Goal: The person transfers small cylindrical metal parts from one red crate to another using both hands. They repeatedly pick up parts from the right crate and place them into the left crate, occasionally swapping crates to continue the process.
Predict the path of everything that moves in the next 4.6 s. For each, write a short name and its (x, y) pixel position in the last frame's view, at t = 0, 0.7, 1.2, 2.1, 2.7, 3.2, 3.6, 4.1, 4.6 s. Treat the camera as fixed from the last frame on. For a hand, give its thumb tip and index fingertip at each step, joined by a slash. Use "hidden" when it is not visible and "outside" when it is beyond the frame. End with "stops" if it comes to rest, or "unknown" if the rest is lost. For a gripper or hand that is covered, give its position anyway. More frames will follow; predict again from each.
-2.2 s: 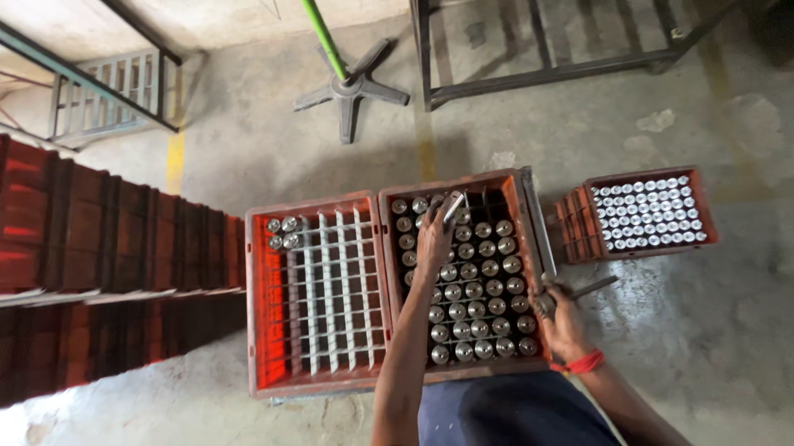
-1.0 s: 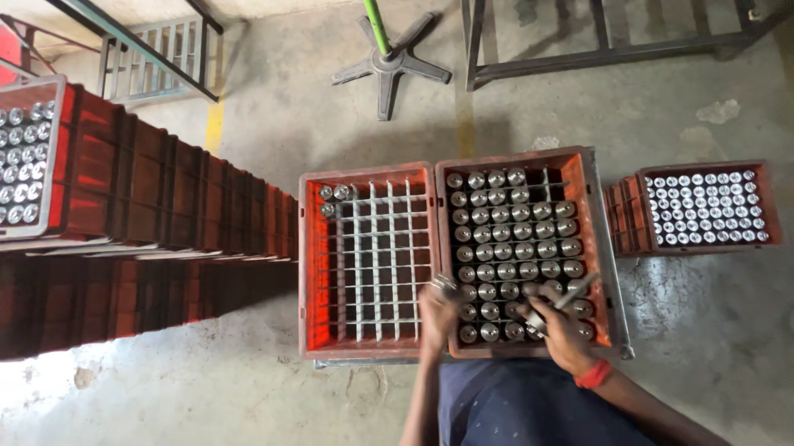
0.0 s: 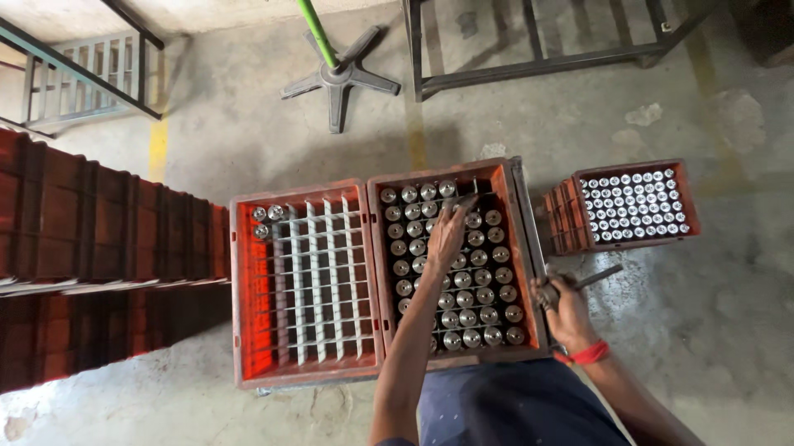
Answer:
metal hand tool with long handle: (568, 287) (556, 327) (508, 312) (582, 275) (579, 321) (567, 338) (498, 301) (488, 297) (541, 281)
shiny metal cylinder: (262, 232) (262, 232) (375, 298) (450, 220) (467, 184) stops
shiny metal cylinder: (275, 213) (275, 213) (275, 213) (275, 213) (275, 213) (278, 216) (407, 312) (470, 333) (514, 306)
left hand: (467, 214)/(467, 199) (285, 229)/(263, 221) (408, 292)/(399, 300) (458, 230)/(443, 208) (321, 224)/(284, 218) (297, 222)/(277, 216) (436, 313)/(429, 314) (486, 347)/(471, 328) (520, 324)/(507, 302)
right hand: (552, 273)/(547, 268) (535, 315)/(533, 308) (487, 304)/(482, 301) (562, 260)/(560, 253) (554, 304)/(552, 299) (547, 322)/(544, 316) (475, 297)/(471, 294) (466, 303)/(459, 299) (527, 273)/(519, 269)

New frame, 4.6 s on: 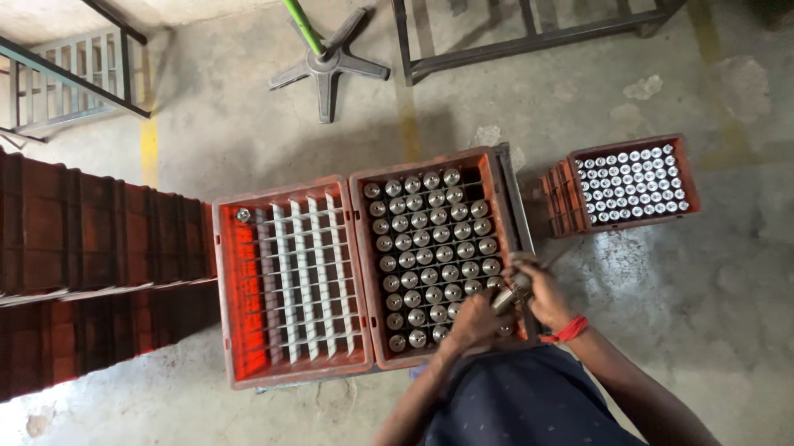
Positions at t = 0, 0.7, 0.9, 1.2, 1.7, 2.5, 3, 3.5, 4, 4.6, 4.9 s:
metal hand tool with long handle: (536, 269) (586, 292) (594, 306) (574, 320) (521, 314) (501, 284) (549, 275) (582, 297) (479, 365) (474, 350) (489, 332)
red plastic crate with dividers: (437, 258) (437, 258) (437, 258) (437, 258) (437, 258) (437, 258) (437, 258) (437, 258) (437, 258) (450, 251) (453, 258)
shiny metal cylinder: (505, 299) (479, 189) (479, 189) (479, 189) (479, 189) (479, 189) (479, 189) (479, 189) (479, 189) hidden hidden
shiny metal cylinder: (243, 216) (243, 216) (243, 216) (254, 213) (310, 283) (473, 325) (500, 301) (476, 167) (476, 167) hidden hidden
left hand: (515, 314)/(501, 292) (376, 214)/(360, 200) (284, 227)/(257, 215) (281, 199)/(258, 205) (360, 274)/(359, 275) (492, 336)/(480, 315) (507, 311)/(490, 288) (454, 194)/(450, 182) (458, 306)/(465, 287) (432, 353)/(437, 332) (452, 348)/(453, 329)
right hand: (521, 262)/(513, 258) (565, 277)/(559, 274) (574, 284)/(570, 282) (555, 303)/(552, 297) (506, 305)/(500, 302) (478, 286)/(472, 282) (530, 265)/(521, 264) (563, 279)/(559, 276) (459, 365)/(461, 365) (454, 330)/(452, 337) (467, 323)/(460, 328)

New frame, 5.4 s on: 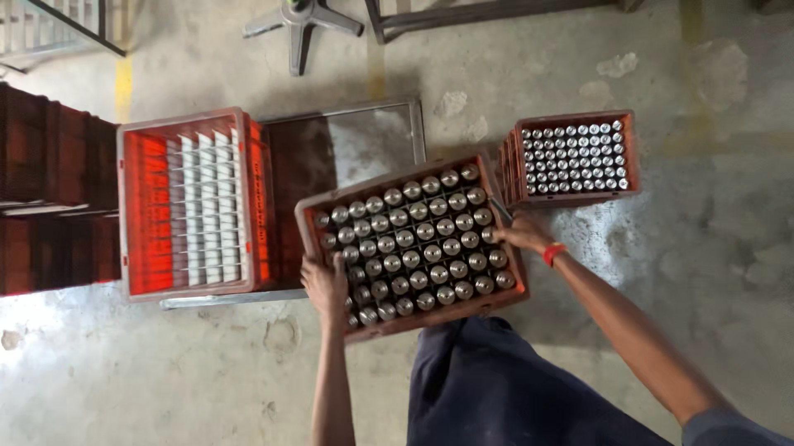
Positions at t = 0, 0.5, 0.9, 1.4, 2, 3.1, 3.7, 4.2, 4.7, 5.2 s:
metal hand tool with long handle: (509, 219) (503, 242) (515, 280) (643, 275) (663, 229) (626, 261) (503, 285) (345, 239) (286, 233) (362, 237)
red plastic crate with dividers: (409, 248) (410, 277) (421, 304) (566, 264) (585, 213) (575, 171) stops
red plastic crate with dividers: (190, 204) (190, 204) (190, 204) (190, 204) (190, 204) (190, 204) (190, 204) (190, 204) (169, 229) (266, 222)
left hand: (339, 251)/(301, 253) (324, 312)/(327, 311) (355, 345)/(352, 353) (498, 292)/(489, 292) (519, 219)/(507, 222) (522, 308)/(502, 311) (432, 445)/(435, 444) (337, 383)/(337, 385) (233, 373)/(232, 371) (247, 277)/(236, 265)
right hand: (486, 238)/(503, 240) (490, 264)/(491, 247) (501, 289)/(506, 278) (619, 277)/(640, 266) (637, 228)/(642, 227) (602, 265)/(606, 263) (484, 293)/(492, 293) (318, 232)/(321, 248) (248, 234)/(271, 224) (340, 239)/(362, 237)

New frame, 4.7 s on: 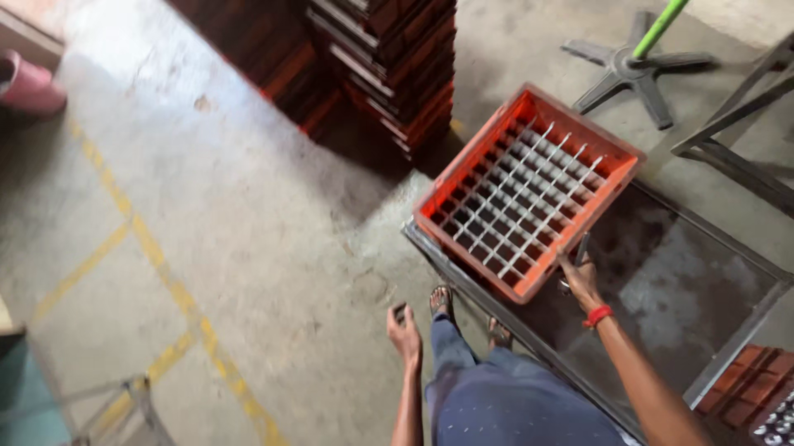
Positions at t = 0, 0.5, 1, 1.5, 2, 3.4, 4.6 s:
metal hand tool with long handle: (576, 263) (614, 317) (695, 400) (692, 405) (719, 425) (482, 18) (466, 324)
red plastic crate with dividers: (530, 192) (567, 238) (652, 308) (663, 318) (687, 321) stops
red plastic crate with dividers: hidden outside outside outside outside outside (421, 187)
left hand: (406, 303)/(402, 299) (480, 248)/(474, 229) (542, 306)/(538, 278) (544, 308)/(540, 283) (536, 301)/(527, 274) outside (392, 134)/(393, 120)
right hand: (552, 239)/(557, 239) (594, 300)/(606, 313) (673, 375)/(687, 391) (674, 387)/(677, 402) (738, 405)/(728, 414) (456, 4)/(468, 14) (456, 302)/(472, 307)

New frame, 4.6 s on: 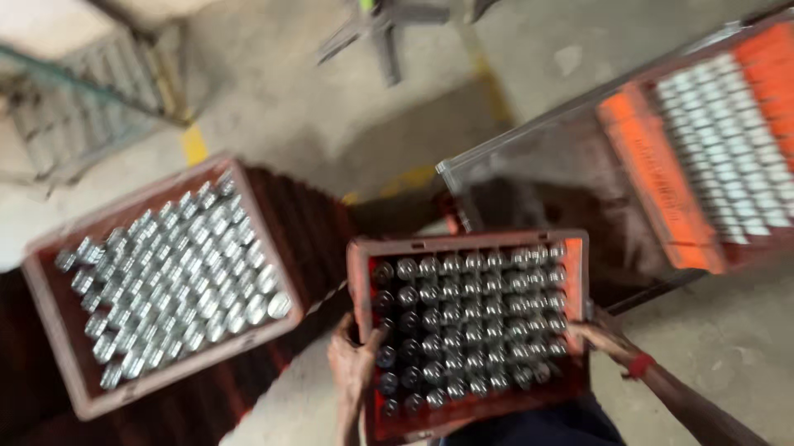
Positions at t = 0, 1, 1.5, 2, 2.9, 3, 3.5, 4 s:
metal hand tool with long handle: (592, 320) (587, 331) (740, 213) (764, 118) (732, 119) (728, 119) (732, 125) outside
red plastic crate with dividers: (720, 142) (720, 142) (720, 142) (708, 149) (700, 157) (695, 158) (705, 156) (712, 149)
red plastic crate with dividers: (471, 332) (549, 231) (537, 227) (536, 219) (525, 228) (524, 229) (542, 227) (553, 221)
left hand: (380, 329)/(356, 315) (532, 141)/(507, 135) (520, 166)/(494, 142) (494, 305)/(466, 311) (486, 294)/(464, 307) (478, 292)/(458, 311) (477, 303)/(452, 317) (538, 288)/(528, 268)
right hand: (567, 320)/(568, 301) (560, 326)/(551, 331) (725, 208)/(703, 212) (731, 128)/(737, 94) (711, 147)/(714, 143) (706, 146)/(715, 145) (709, 148)/(707, 144) outside/(773, 95)

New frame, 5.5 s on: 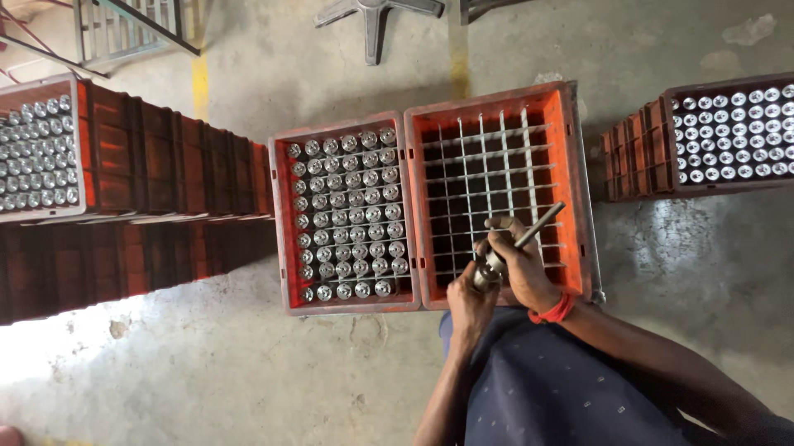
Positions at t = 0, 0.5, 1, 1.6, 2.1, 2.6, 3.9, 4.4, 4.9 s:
metal hand tool with long handle: (519, 242) (536, 234) (562, 257) (532, 268) (522, 251) (536, 248) (531, 264) (519, 262) (551, 243)
shiny metal cylinder: (485, 275) (473, 290) (445, 283) stops
shiny metal cylinder: (399, 265) (399, 265) (405, 285) (379, 277) (484, 285) (486, 291) (465, 281) (465, 281) hidden
shiny metal cylinder: (397, 248) (397, 248) (397, 248) (397, 248) (397, 248) (397, 248) (397, 260) (494, 288) (484, 283)
left hand: (495, 280)/(484, 272) (485, 293)/(467, 276) (415, 290)/(412, 278) (388, 288)/(378, 265) (495, 291)/(488, 283) (505, 302)/(485, 284) (417, 255)/(413, 254) (509, 298)/(495, 285) (479, 295)/(488, 280)
right hand: (493, 238)/(488, 229) (511, 234)/(505, 228) (548, 239)/(536, 245) (509, 258)/(502, 265) (497, 244)/(493, 238) (510, 244)/(505, 238) (507, 261)/(503, 254) (492, 258)/(486, 252) (529, 237)/(525, 231)

